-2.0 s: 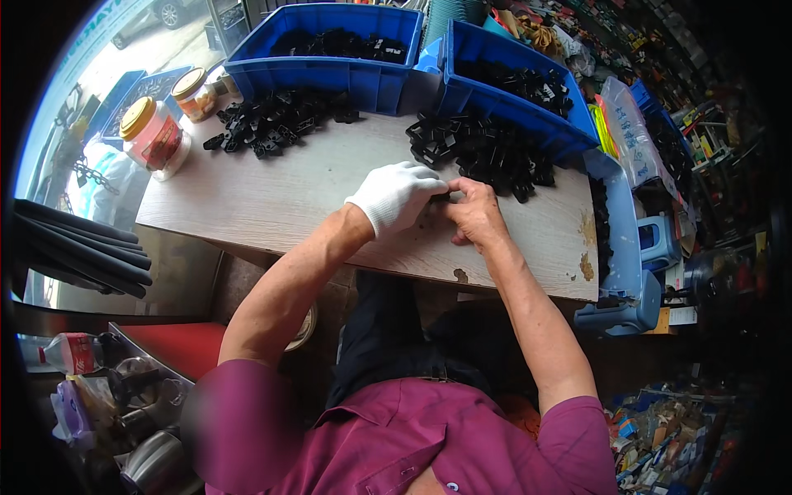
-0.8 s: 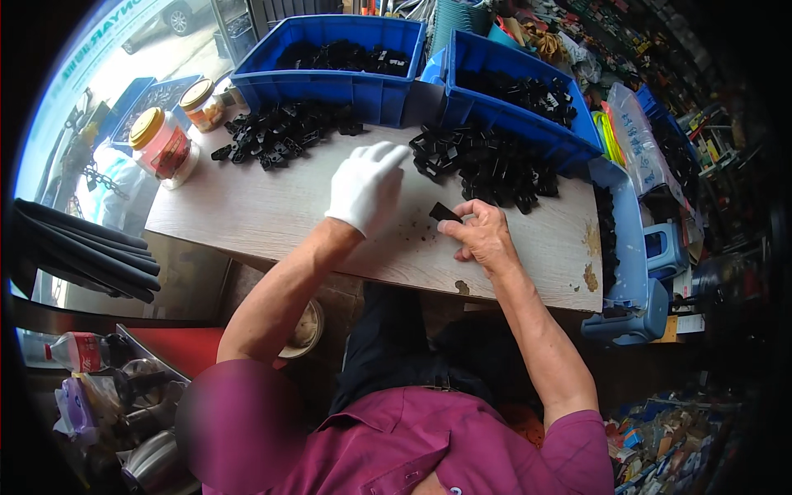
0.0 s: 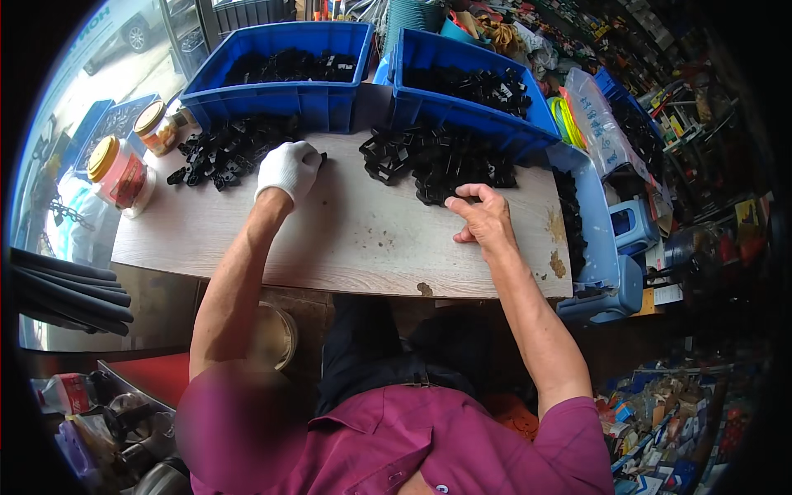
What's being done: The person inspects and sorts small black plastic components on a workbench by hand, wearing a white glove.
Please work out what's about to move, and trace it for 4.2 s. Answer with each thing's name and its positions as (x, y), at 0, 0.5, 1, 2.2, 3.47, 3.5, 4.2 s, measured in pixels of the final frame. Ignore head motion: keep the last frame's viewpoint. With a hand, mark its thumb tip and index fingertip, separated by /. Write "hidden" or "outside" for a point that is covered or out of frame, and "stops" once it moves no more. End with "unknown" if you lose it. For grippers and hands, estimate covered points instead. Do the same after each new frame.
black plastic clip insert: (322, 157) (363, 190) (415, 202) hidden hidden hidden hidden
black plastic clip housing: (431, 197) (430, 199) (422, 221) (425, 218) hidden hidden hidden
left hand: (313, 153)/(312, 156) (360, 196)/(362, 184) (409, 210)/(409, 195) (404, 232)/(415, 217) (308, 190)/(317, 182) (312, 193)/(319, 185) (336, 205)/(348, 191)
right hand: (451, 199)/(458, 191) (430, 208)/(441, 208) (420, 223)/(421, 229) (424, 231)/(419, 215) (558, 183)/(560, 187) (546, 184)/(548, 188) (448, 196)/(456, 198)

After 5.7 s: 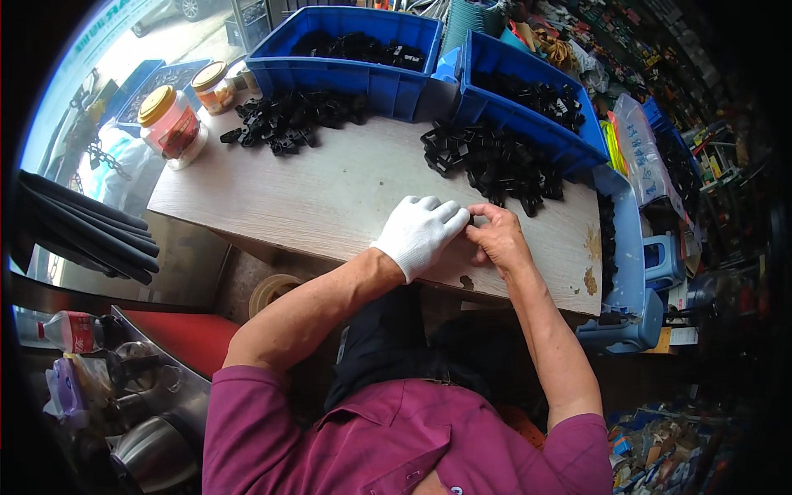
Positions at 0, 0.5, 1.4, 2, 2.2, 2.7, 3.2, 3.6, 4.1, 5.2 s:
black plastic clip insert: hidden hidden (391, 140) (397, 163) (389, 164) (415, 186) (432, 200) (442, 211) (492, 223) (438, 210)
black plastic clip housing: hidden hidden hidden (498, 201) (498, 201) (498, 201) (496, 200) (500, 205) (507, 225) (493, 217)
left hand: (448, 233)/(460, 215) (444, 231)/(456, 216) (364, 144)/(364, 137) (385, 167)/(392, 159) (390, 165)/(389, 147) (406, 192)/(413, 184) (423, 207)/(431, 194) (432, 217)/(439, 207) (472, 227)/(485, 214) (423, 210)/(432, 198)
right hand: (461, 228)/(461, 212) (458, 230)/(457, 215) (459, 221)/(468, 217) (461, 220)/(469, 218) (474, 222)/(480, 219) (585, 202)/(586, 209) (484, 205)/(500, 209) (499, 213)/(502, 224) (502, 218)/(501, 231) (491, 223)/(499, 215)

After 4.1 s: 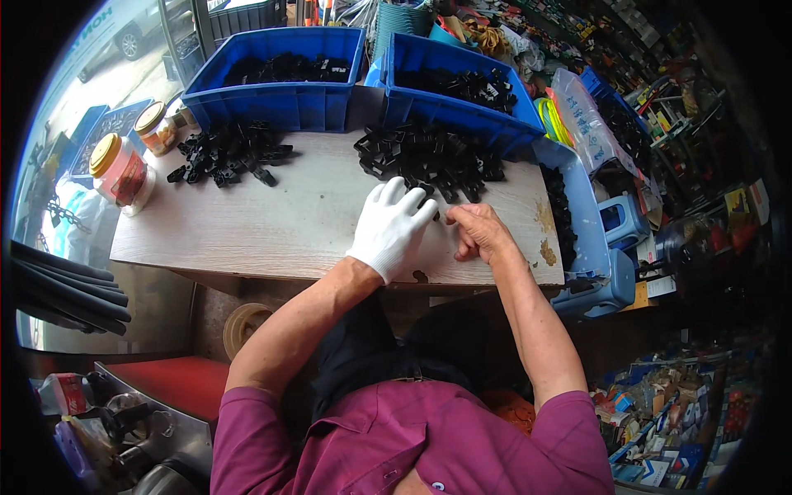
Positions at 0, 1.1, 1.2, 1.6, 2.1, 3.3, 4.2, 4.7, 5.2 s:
black plastic clip insert: (436, 215) (381, 212) (380, 211) (417, 218) hidden hidden hidden hidden hidden
black plastic clip housing: (448, 214) (433, 209) (433, 210) (431, 221) (436, 226) (477, 204) hidden hidden hidden
black plastic clip insert: (265, 177) (265, 177) (265, 177) (265, 177) (265, 177) hidden (338, 190) (338, 187) (336, 182)
left hand: (416, 223)/(426, 208) (365, 215)/(372, 203) (369, 213)/(375, 201) (402, 222)/(413, 207) (418, 231)/(433, 221) (284, 194)/(298, 177) (327, 196)/(333, 183) (324, 182)/(327, 180) (325, 185)/(322, 182)
right hand: (445, 209)/(447, 222) (435, 215)/(443, 206) (433, 219)/(441, 207) (429, 232)/(430, 219) (431, 237)/(427, 224) (479, 207)/(485, 206) (423, 201)/(424, 182) (424, 200)/(428, 202) (416, 212)/(423, 201)

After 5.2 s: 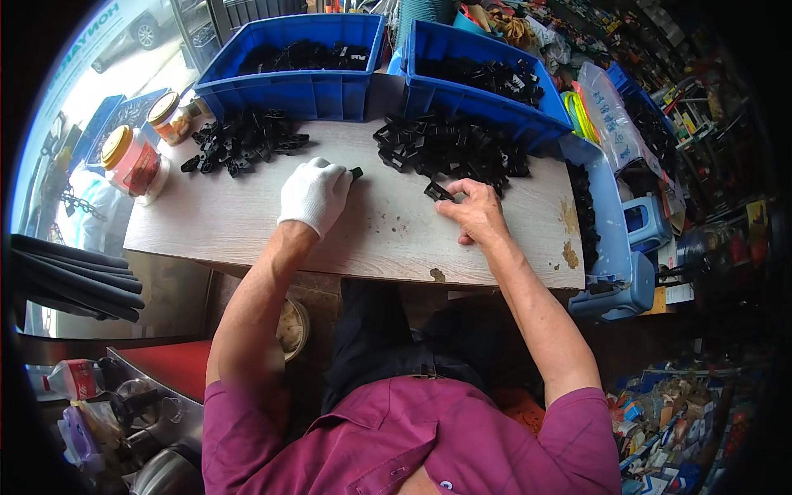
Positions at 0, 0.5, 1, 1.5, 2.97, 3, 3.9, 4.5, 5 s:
black plastic clip insert: (355, 173) (375, 184) (435, 210) hidden hidden hidden hidden hidden hidden
black plastic clip housing: (438, 192) (428, 205) (444, 210) (447, 214) hidden hidden hidden hidden hidden
black plastic clip insert: hidden hidden hidden hidden hidden hidden (433, 184) (435, 203) hidden
black plastic clip housing: hidden hidden hidden hidden (463, 183) (465, 184) (443, 193) (443, 204) (442, 215)
left hand: (345, 176)/(341, 172) (368, 192)/(376, 175) (422, 211)/(440, 201) (426, 222)/(442, 210) (316, 171)/(326, 155) (317, 171)/(326, 156) (425, 191)/(426, 177) (422, 206)/(432, 191) (421, 227)/(436, 210)
right hand: (438, 207)/(446, 195) (431, 220)/(437, 208) (434, 216)/(437, 207) (444, 226)/(438, 208) (463, 190)/(475, 193) (461, 190)/(474, 192) (435, 205)/(435, 201) (429, 219)/(431, 207) (434, 229)/(429, 210)

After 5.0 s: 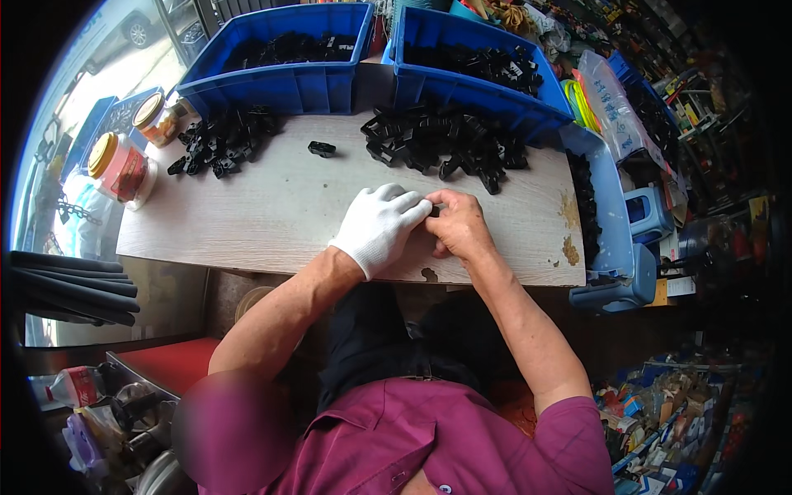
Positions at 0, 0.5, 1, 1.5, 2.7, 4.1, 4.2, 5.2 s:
black plastic clip insert: (322, 148) (329, 152) (368, 173) (361, 177) (383, 182) hidden hidden hidden
black plastic clip housing: hidden (487, 181) (488, 180) (463, 201) (440, 206) (455, 204) stops
left hand: (412, 224)/(427, 206) (317, 160)/(326, 143) (354, 184)/(364, 165) (419, 214)/(434, 193) (372, 190)/(378, 173) (432, 218)/(445, 202) (432, 218)/(445, 202) (246, 182)/(249, 153)
right hand: (426, 225)/(421, 205) (522, 175)/(528, 174) (479, 186)/(494, 186) (467, 202)/(469, 213) (444, 216)/(453, 188) (449, 216)/(443, 199) (449, 216)/(442, 199) (459, 217)/(464, 207)

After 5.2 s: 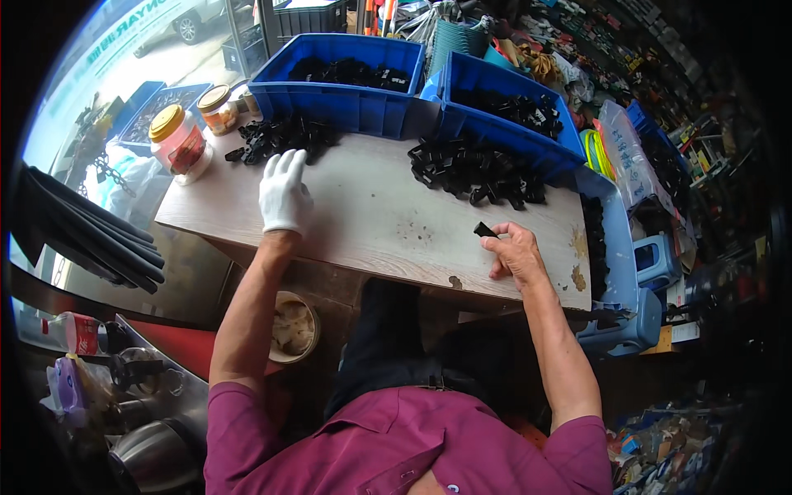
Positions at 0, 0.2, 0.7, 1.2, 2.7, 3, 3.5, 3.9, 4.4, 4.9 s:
black plastic clip housing: (485, 230) (522, 227) hidden hidden hidden hidden hidden hidden hidden hidden
black plastic clip insert: hidden hidden (354, 176) (367, 182) (367, 182) (367, 182) (367, 182) (367, 182) (367, 182) (376, 187)
black plastic clip insert: hidden hidden hidden hidden (401, 188) (464, 209) (465, 220) hidden hidden hidden
black plastic clip housing: hidden hidden hidden (519, 204) (484, 211) (473, 215) (471, 226) (468, 234) (455, 230) hidden
left hand: (305, 180)/(313, 154) (285, 182)/(296, 161) (337, 196)/(353, 180) (334, 186)/(347, 172) (395, 198)/(394, 182) (458, 214)/(460, 201) (452, 222)/(462, 208) (450, 234)/(466, 228) (423, 225)/(442, 204) (362, 186)/(371, 172)
right hand: (486, 240)/(491, 233) (524, 228)/(531, 228) (525, 209)/(534, 211) (516, 208)/(524, 211) (486, 221)/(485, 223) (466, 223)/(465, 220) (456, 233)/(458, 221) (454, 242)/(455, 229) (455, 243)/(458, 232) (588, 207)/(595, 210)

